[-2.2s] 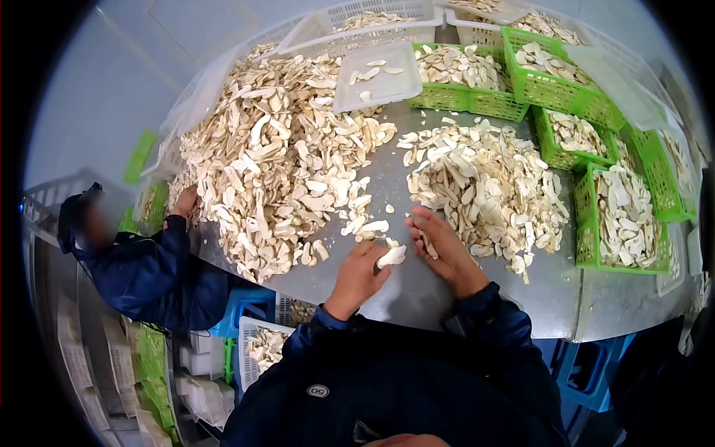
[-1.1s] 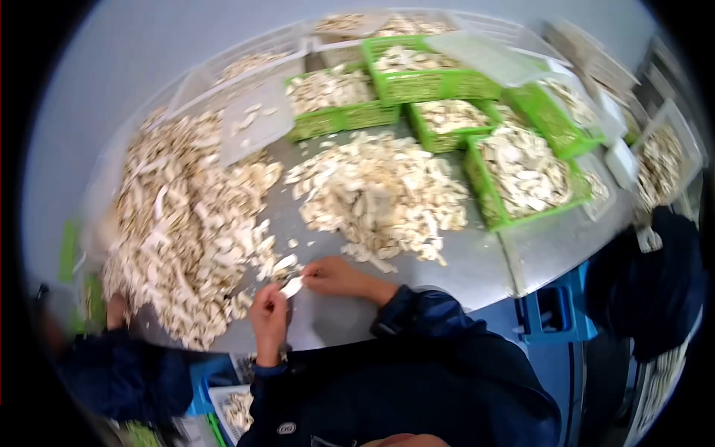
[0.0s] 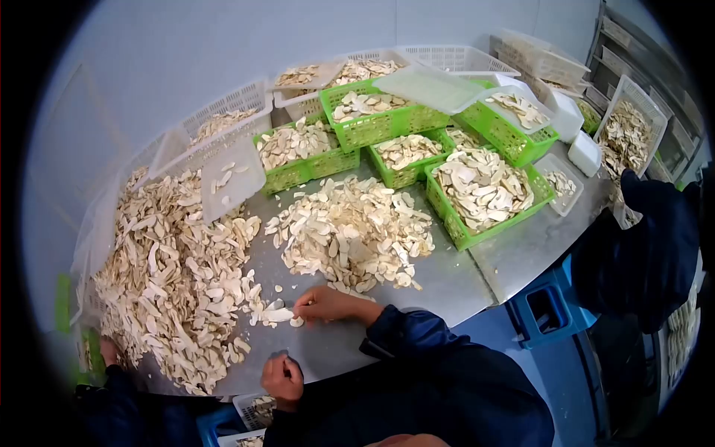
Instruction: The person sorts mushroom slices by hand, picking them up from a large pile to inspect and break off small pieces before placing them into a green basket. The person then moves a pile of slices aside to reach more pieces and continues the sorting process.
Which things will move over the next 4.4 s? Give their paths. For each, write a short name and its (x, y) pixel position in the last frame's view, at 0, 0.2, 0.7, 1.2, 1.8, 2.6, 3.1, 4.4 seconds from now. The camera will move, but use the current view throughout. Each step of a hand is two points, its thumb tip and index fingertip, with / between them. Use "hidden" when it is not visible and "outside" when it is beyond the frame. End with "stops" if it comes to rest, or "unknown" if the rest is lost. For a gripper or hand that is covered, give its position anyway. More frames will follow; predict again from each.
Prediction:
broad white mushroom slice: (278, 315) (275, 321) (257, 355) hidden hidden hidden hidden hidden
mushroom slice with rounded cap: (296, 321) (296, 321) (296, 321) (296, 321) (293, 314) (292, 311) (289, 303) (291, 299)
long curved mushroom slice: hidden hidden hidden hidden hidden hidden (257, 313) (274, 311)
left hand: (285, 360)/(286, 357) (287, 359)/(287, 356) (287, 366)/(283, 366) (287, 371)/(283, 367) (269, 343)/(263, 335) (287, 311)/(286, 306) (263, 321)/(249, 308) (273, 326)/(269, 319)
right hand: (297, 312)/(298, 320) (296, 317)/(301, 325) (260, 342)/(269, 345) (240, 275)/(238, 273) (291, 325)/(290, 305) (290, 305)/(291, 296) (299, 286)/(300, 288) (287, 320)/(287, 317)

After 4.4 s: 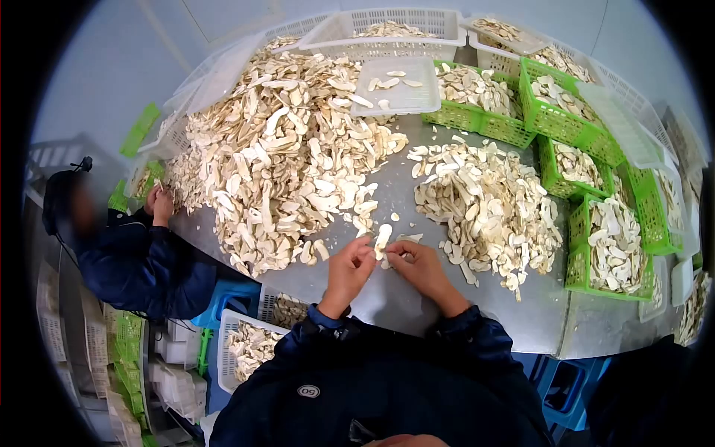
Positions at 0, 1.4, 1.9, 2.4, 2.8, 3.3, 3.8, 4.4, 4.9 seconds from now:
long curved mushroom slice: (382, 239) (386, 254) (385, 251) (385, 249) (382, 250) (379, 251) stops
left hand: (372, 253)/(371, 243) (382, 258)/(377, 243) (377, 253)/(372, 239) (379, 254)/(380, 246) (372, 251)/(377, 256) stops

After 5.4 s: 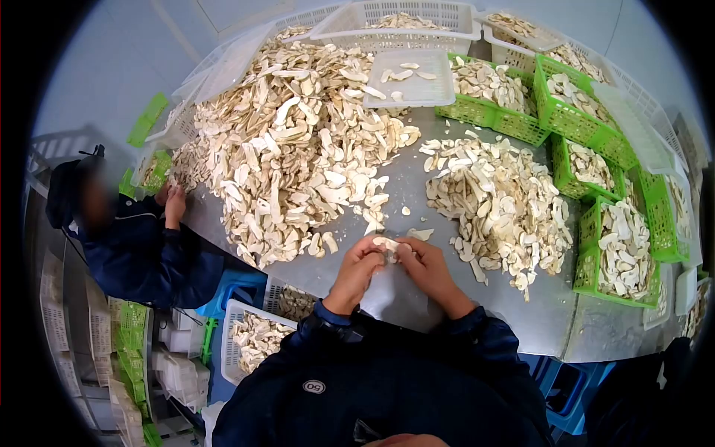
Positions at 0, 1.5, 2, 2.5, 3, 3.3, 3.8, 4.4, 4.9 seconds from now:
left hand: (382, 254)/(386, 245) (399, 249)/(399, 244) (404, 251)/(405, 245) (397, 253)/(399, 246) (397, 253)/(398, 247) (395, 253)/(396, 246) (393, 255)/(396, 249) (391, 259)/(393, 250) (399, 257)/(402, 249)
right hand: (400, 249)/(394, 247) (547, 220)/(551, 212) (562, 231)/(563, 228) (557, 231)/(557, 229) (593, 234)/(599, 226) (603, 233)/(605, 227) (625, 213)/(628, 214) (633, 224)/(636, 224) (629, 211)/(629, 212)

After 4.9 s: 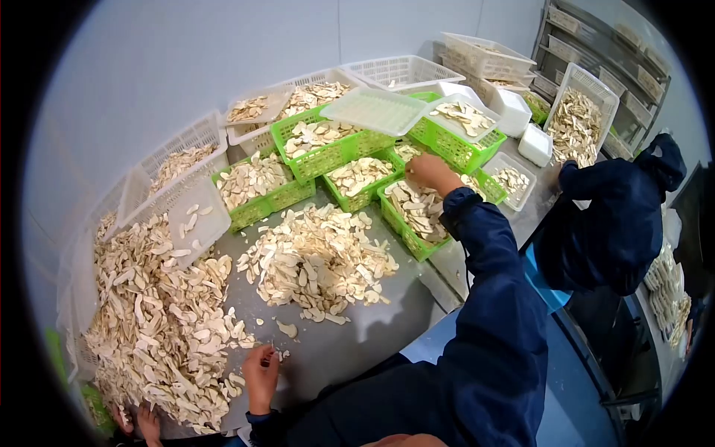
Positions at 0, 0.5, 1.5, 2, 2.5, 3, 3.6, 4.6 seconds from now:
mushroom slice with rounded cap: (287, 329) (287, 329) (287, 329) (287, 329) (287, 329) (285, 327) (368, 216) hidden
left hand: (274, 356)/(271, 349) (272, 358)/(268, 352) (275, 361)/(272, 355) (253, 371)/(248, 375) (245, 348)/(235, 335) (258, 367)/(250, 358) (256, 359)/(246, 347) (260, 343)/(248, 327)
right hand: (410, 174)/(412, 173) (437, 173)/(442, 173) (436, 172)/(444, 169) (436, 165)/(436, 162) (342, 258)/(336, 247) (286, 335)/(288, 322) (370, 220)/(368, 219) (288, 267)/(292, 259)

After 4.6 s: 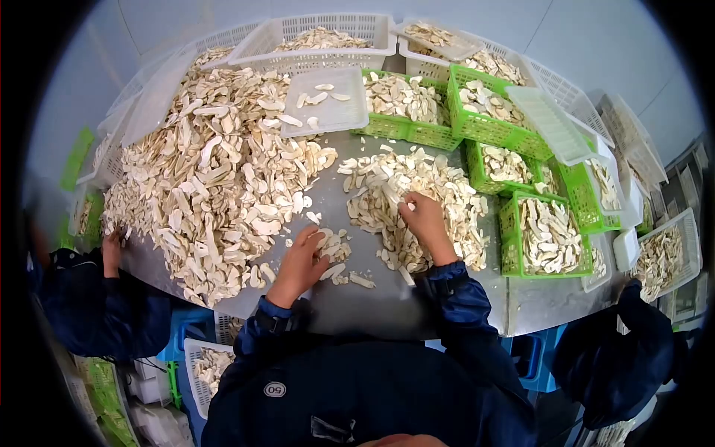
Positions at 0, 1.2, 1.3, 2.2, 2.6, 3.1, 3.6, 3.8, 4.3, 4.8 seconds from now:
narrow beige mushroom slice: (409, 206) (371, 252) (371, 256) hidden hidden hidden hidden hidden hidden hidden
long pale mushroom slice: hidden hidden hidden hidden hidden hidden hidden (412, 219) (375, 281) (375, 288)
left hand: (327, 258)/(324, 235) (359, 256)/(370, 259) (359, 257)/(370, 260) (343, 255)/(366, 259) (339, 262)/(360, 271) (350, 268)/(368, 270) (354, 275)/(370, 276) (354, 275)/(369, 277) (360, 278)/(361, 265) (360, 283)/(362, 272)
right hand: (401, 203)/(407, 198) (381, 251)/(373, 247) (373, 257)/(366, 256) (356, 249)/(366, 225) (403, 216)/(406, 217) (406, 245)/(404, 252) (414, 211)/(423, 209) (407, 225)/(422, 226) (386, 286)/(393, 289) (385, 296)/(390, 297)

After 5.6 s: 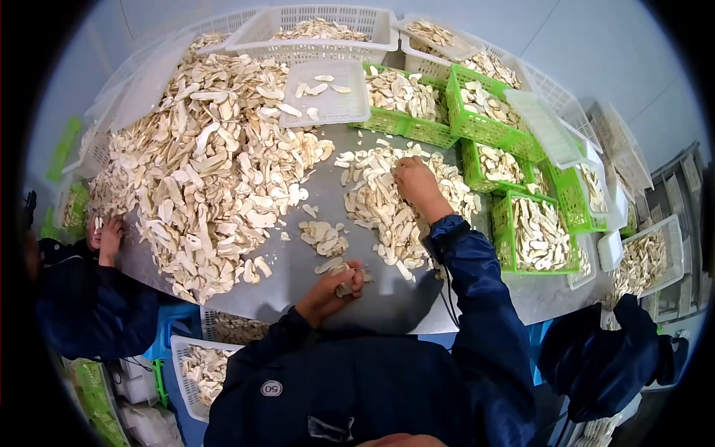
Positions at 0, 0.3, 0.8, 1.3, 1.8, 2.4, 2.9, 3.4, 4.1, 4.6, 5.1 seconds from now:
long white mushroom slice: hidden hidden (403, 174) (390, 184) hidden hidden hidden hidden hidden hidden hidden
white mushroom slice with wide cap: hidden hidden hidden hidden hidden (381, 211) (539, 179) hidden hidden hidden hidden
small white mushroom slice: hidden hidden hidden hidden hidden hidden hidden hidden (411, 197) (382, 206) (420, 201)
right hand: (399, 176)/(396, 173) (396, 177)/(392, 173) (406, 176)/(403, 181) (397, 186)/(395, 198) (385, 169)/(383, 167) (388, 211)/(387, 212) (524, 178)/(515, 174) (371, 155)/(369, 151) (402, 192)/(399, 185) (381, 215)/(381, 197) (420, 182)/(411, 185)

